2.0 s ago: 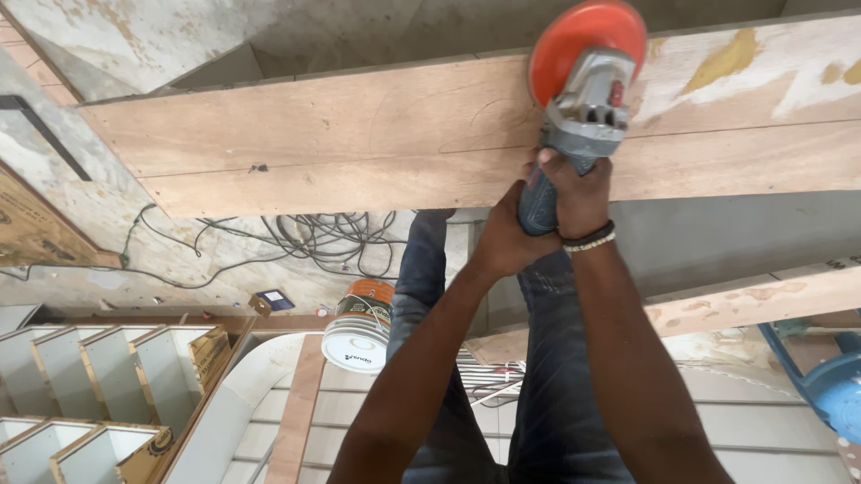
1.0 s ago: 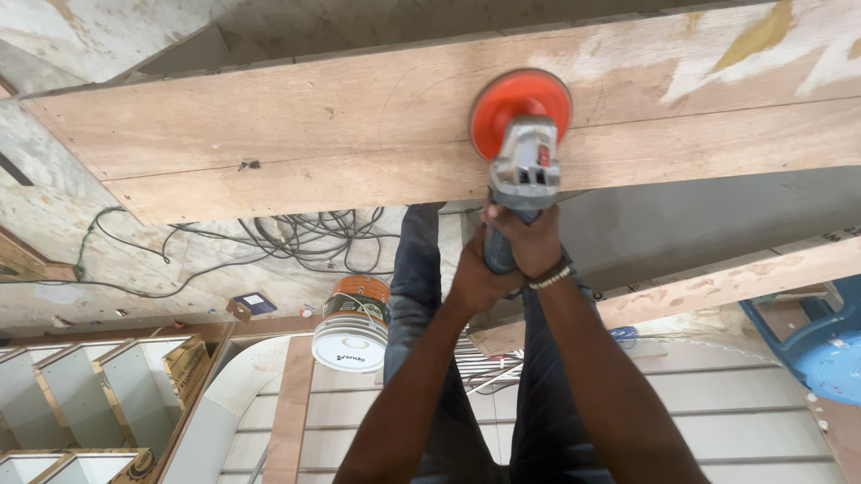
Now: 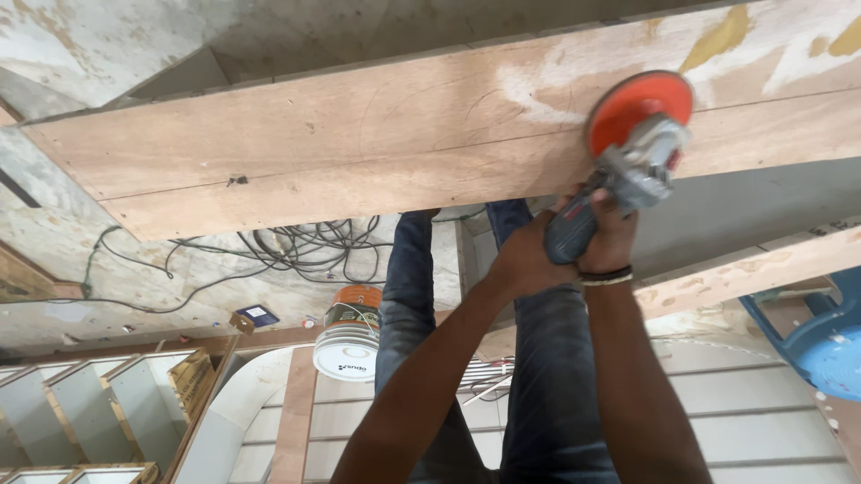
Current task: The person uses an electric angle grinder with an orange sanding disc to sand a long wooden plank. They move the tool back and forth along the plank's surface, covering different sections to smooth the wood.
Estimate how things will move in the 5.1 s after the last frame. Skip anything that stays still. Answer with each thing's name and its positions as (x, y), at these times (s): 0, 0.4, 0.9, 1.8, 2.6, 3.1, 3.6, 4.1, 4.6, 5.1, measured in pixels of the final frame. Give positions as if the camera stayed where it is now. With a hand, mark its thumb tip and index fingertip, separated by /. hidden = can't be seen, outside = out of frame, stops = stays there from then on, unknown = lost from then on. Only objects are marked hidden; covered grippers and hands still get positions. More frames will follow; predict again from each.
angle grinder with orange sanding disc: (630, 167) (484, 190) (627, 145) (523, 116) (567, 135) (512, 107) (454, 116) (428, 138) (626, 130) (549, 103)
left hand: (578, 271)/(560, 221) (514, 288)/(498, 243) (570, 257)/(550, 205) (511, 240)/(494, 199) (531, 249)/(509, 203) (499, 233)/(480, 186) (462, 236)/(446, 197) (449, 252)/(433, 214) (576, 248)/(555, 198) (523, 231)/(504, 178)
right hand: (595, 193)/(595, 180) (465, 235)/(474, 220) (597, 177)/(592, 160) (481, 157)/(487, 150) (534, 167)/(532, 159) (479, 145)/(483, 135) (422, 156)/(428, 152) (400, 182)/(406, 174) (601, 159)/(594, 147) (509, 140)/(512, 133)

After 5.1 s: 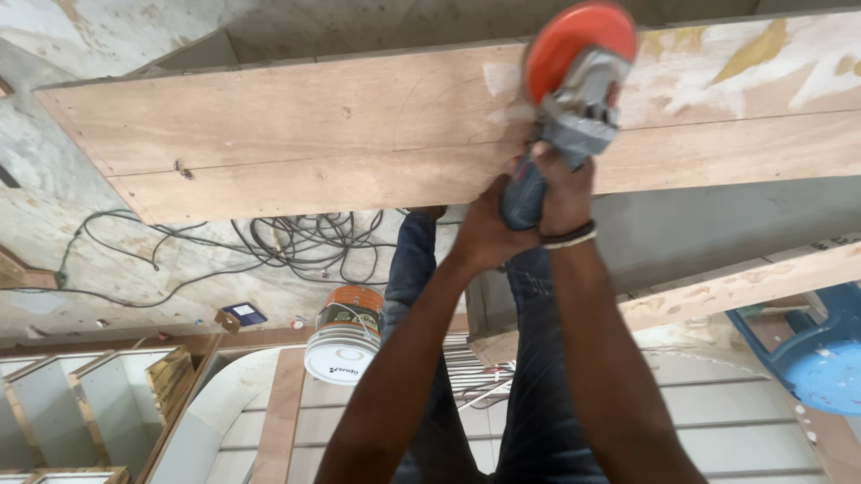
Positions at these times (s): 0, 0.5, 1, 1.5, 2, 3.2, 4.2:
angle grinder with orange sanding disc: (576, 114) (462, 122) (408, 160) (559, 149) (487, 133) (458, 200) (493, 111)
left hand: (544, 237)/(524, 185) (474, 239)/(457, 197) (441, 264)/(429, 222) (532, 264)/(511, 218) (492, 244)/(473, 206) (475, 293)/(463, 258) (460, 234)/(449, 189)
right hand: (536, 148)/(537, 141) (430, 165)/(434, 156) (388, 208)/(394, 196) (523, 182)/(524, 176) (456, 172)/(459, 163) (433, 239)/(439, 229) (460, 136)/(460, 128)

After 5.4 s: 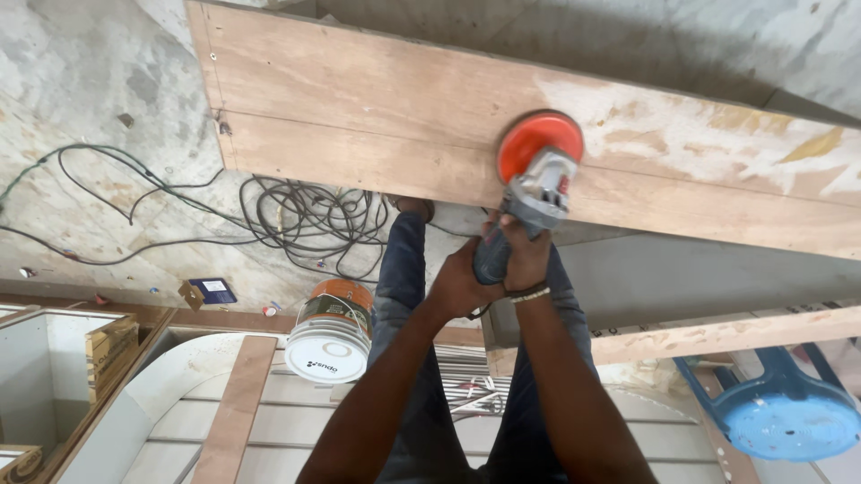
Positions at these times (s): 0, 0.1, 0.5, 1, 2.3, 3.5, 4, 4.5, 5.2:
angle grinder with orange sanding disc: (535, 191) (555, 194) (605, 147) (526, 128) (454, 185) (521, 114) (479, 101) (454, 91) (386, 100)
left hand: (509, 286)/(490, 250) (521, 287)/(503, 250) (545, 251)/(535, 206) (504, 240)/(485, 198) (460, 277)/(449, 241) (489, 231)/(474, 195) (466, 221)/(451, 180) (451, 213)/(437, 175) (409, 219)/(397, 182)
right hand: (504, 219)/(506, 209) (526, 218)/(527, 206) (577, 165)/(570, 162) (491, 153)/(492, 152) (427, 220)/(432, 211) (482, 141)/(482, 132) (445, 131)/(447, 129) (419, 126)/(424, 123) (362, 147)/(368, 142)

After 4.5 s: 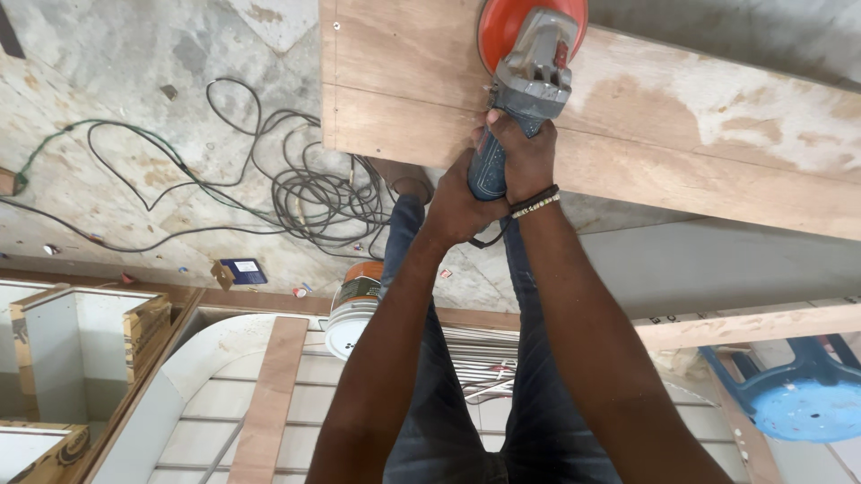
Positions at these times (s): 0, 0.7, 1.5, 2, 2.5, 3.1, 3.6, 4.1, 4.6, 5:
angle grinder with orange sanding disc: (530, 79) (456, 83) (664, 147) (544, 122) (527, 126) (430, 103) (572, 130) (478, 92) (442, 107) (552, 147)
left hand: (515, 202)/(497, 163) (470, 206)/(454, 168) (595, 240)/(581, 186) (523, 233)/(506, 199) (489, 234)/(472, 189) (433, 228)/(412, 188) (514, 238)/(499, 192) (458, 218)/(441, 174) (437, 235)/(421, 193) (503, 251)/(488, 200)
right hand: (491, 113)/(492, 109) (428, 130)/(431, 125) (641, 163)/(624, 160) (507, 152)/(505, 149) (498, 154)/(495, 149) (407, 143)/(411, 143) (560, 150)/(548, 146) (452, 120)/(455, 120) (415, 142)/(423, 140) (545, 171)/(531, 162)

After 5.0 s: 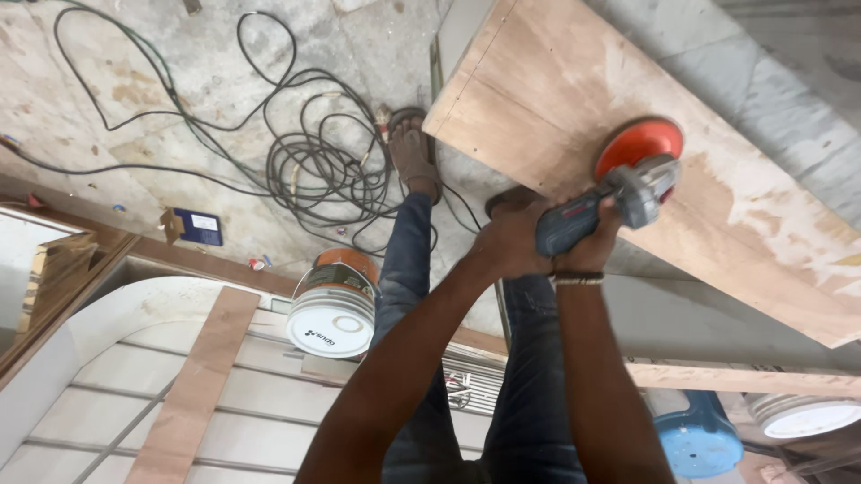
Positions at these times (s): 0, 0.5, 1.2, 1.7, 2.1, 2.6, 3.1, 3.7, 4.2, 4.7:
angle grinder with orange sanding disc: (622, 186) (572, 101) (576, 158) (583, 99) (546, 72) (517, 67) (518, 113) (543, 86) (543, 96) (524, 109)
left hand: (552, 270)/(541, 218) (513, 215)/(498, 170) (513, 255)/(506, 203) (518, 212)/(505, 165) (493, 198)/(479, 156) (492, 198)/(471, 161) (496, 234)/(477, 194) (542, 216)/(519, 183) (548, 222)/(524, 192) (539, 227)/(513, 199)
right hand: (607, 205)/(589, 193) (542, 120)/(530, 122) (550, 179)/(542, 172) (554, 120)/(540, 118) (515, 94)/(509, 97) (483, 92)/(481, 94) (485, 146)/(484, 144) (511, 121)/(511, 122) (510, 133)/(512, 132) (497, 147)/(498, 145)

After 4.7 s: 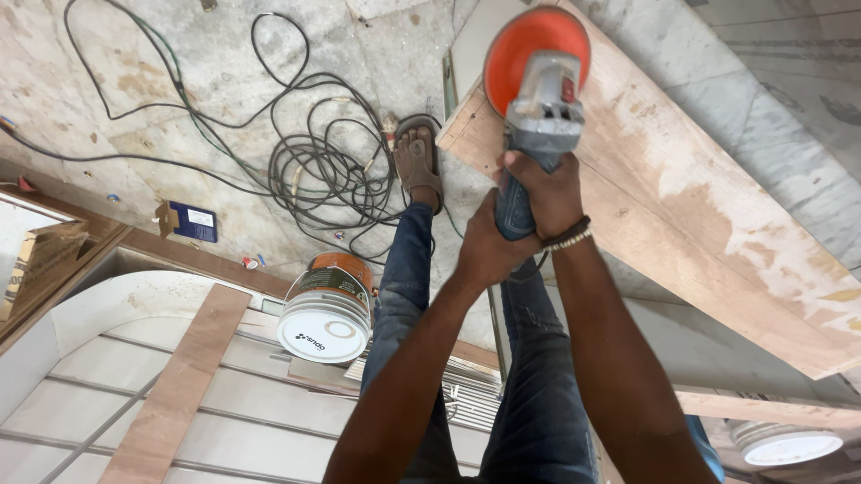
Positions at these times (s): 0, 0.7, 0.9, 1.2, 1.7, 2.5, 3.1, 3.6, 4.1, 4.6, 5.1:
angle grinder with orange sanding disc: (541, 118) (547, 84) (530, 85) (520, 109) (600, 167) (538, 83) (518, 90) (515, 101) (506, 113) (492, 140) (498, 174)
left hand: (546, 237)/(520, 207) (536, 219)/(516, 181) (532, 216)/(511, 179) (529, 228)/(508, 196) (548, 262)/(529, 221) (530, 215)/(507, 175) (532, 213)/(511, 173) (534, 221)/(513, 183) (529, 228)/(511, 189) (522, 246)/(506, 205) (530, 270)/(511, 225)
right hand: (511, 154)/(511, 152) (511, 119)/(511, 121) (495, 121)/(498, 120) (490, 146)/(490, 147) (574, 188)/(562, 186) (504, 119)/(503, 122) (488, 133)/(490, 131) (484, 148)/(489, 139) (479, 163)/(480, 155) (467, 187)/(472, 176) (475, 218)/(483, 202)

